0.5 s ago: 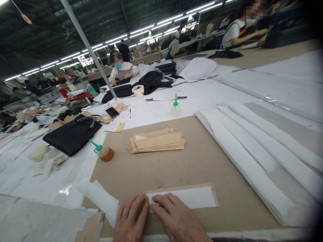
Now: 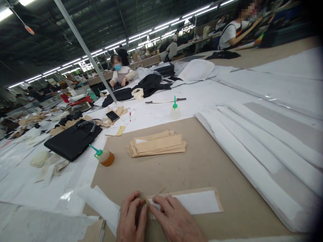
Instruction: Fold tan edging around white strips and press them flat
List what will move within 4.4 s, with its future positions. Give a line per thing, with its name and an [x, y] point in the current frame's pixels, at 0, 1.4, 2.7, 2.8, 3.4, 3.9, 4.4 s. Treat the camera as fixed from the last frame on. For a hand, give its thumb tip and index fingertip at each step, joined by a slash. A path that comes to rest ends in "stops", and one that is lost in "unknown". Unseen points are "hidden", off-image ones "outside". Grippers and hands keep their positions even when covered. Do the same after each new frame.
right hand: [157, 218]/[150, 207] [156, 219]/[150, 206] [160, 219]/[150, 206] [160, 219]/[150, 206] [162, 220]/[150, 206] [165, 222]/[151, 206] [167, 218]/[153, 208]

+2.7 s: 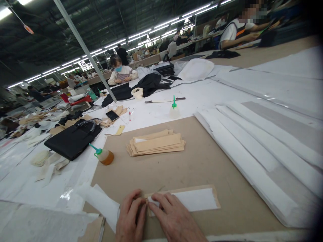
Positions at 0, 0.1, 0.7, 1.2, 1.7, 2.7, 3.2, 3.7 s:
white strip with tan edging: [183, 200] [184, 200] [184, 200] [183, 200] [183, 200] [188, 191] outside outside
right hand: [158, 216]/[149, 204] [159, 216]/[149, 204] [161, 217]/[149, 204] [163, 219]/[149, 204] [165, 216]/[152, 206] [153, 190]/[154, 192] [153, 237]/[149, 233] [159, 241]/outside

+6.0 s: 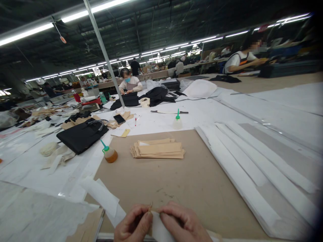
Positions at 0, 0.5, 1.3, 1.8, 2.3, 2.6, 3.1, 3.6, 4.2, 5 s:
white strip with tan edging: [166, 232] [164, 235] [171, 230] [175, 207] [182, 207] [184, 207] stops
right hand: [159, 213]/[152, 217] [158, 214]/[152, 221] [160, 211]/[155, 206] [182, 200]/[168, 191] [160, 211]/[153, 205] [160, 211]/[151, 202] [157, 209]/[151, 199] [159, 212]/[152, 198] [157, 211]/[152, 197] [156, 209]/[152, 197]

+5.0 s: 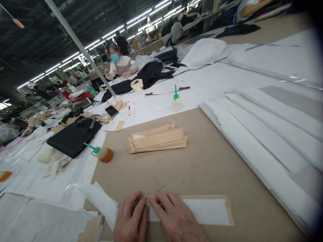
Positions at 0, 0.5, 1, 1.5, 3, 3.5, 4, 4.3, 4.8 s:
left hand: [144, 209]/[146, 199] [144, 208]/[146, 200] [147, 205]/[147, 196] [145, 209]/[147, 197] [140, 215]/[147, 205] [142, 212]/[145, 204] [142, 209]/[147, 201] [144, 217]/[146, 206] [146, 221]/[147, 219]

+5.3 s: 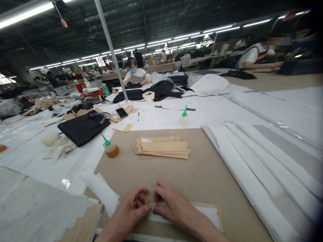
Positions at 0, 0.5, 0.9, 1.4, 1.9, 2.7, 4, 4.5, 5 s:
white strip with tan edging: [185, 214] [185, 214] [186, 214] [186, 215] [178, 217] [193, 219] [179, 210] stops
left hand: [150, 206]/[148, 193] [143, 201]/[147, 203] [144, 200]/[147, 204] [143, 217]/[149, 203] [149, 205]/[151, 205] [182, 218]/[188, 208] [173, 219]/[178, 209] [170, 217]/[176, 209] [177, 202]/[179, 205]
right hand: [159, 208]/[157, 203] [158, 204]/[154, 202] [158, 203]/[154, 204] [163, 212]/[158, 210] [195, 213]/[187, 212] [207, 218]/[200, 213] [184, 205]/[186, 208] [194, 206]/[192, 210] [199, 216]/[194, 211]

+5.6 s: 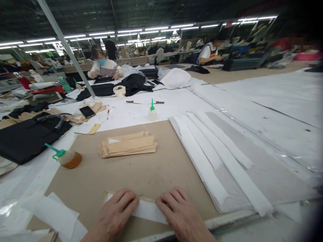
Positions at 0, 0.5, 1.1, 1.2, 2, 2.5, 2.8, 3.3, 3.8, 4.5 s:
white strip with tan edging: [140, 208] [139, 208] [139, 208] [139, 208] [136, 213] [136, 213] [136, 213] [136, 212] [135, 212] [133, 213]
left hand: [133, 209]/[140, 200] [146, 208]/[153, 198] [151, 209]/[154, 207] [152, 209]/[153, 212] [163, 203]/[169, 197] [164, 210]/[169, 201] [165, 204]/[170, 200] [165, 203]/[172, 199] [165, 206]/[171, 200] [158, 211]/[162, 201]
right hand: [159, 215]/[156, 204] [161, 210]/[155, 202] [165, 207]/[161, 203] [167, 205]/[164, 201] [182, 217]/[173, 206] [183, 215]/[174, 205] [181, 214]/[173, 205] [183, 214]/[173, 205] [182, 214]/[174, 205] [177, 213]/[169, 197]

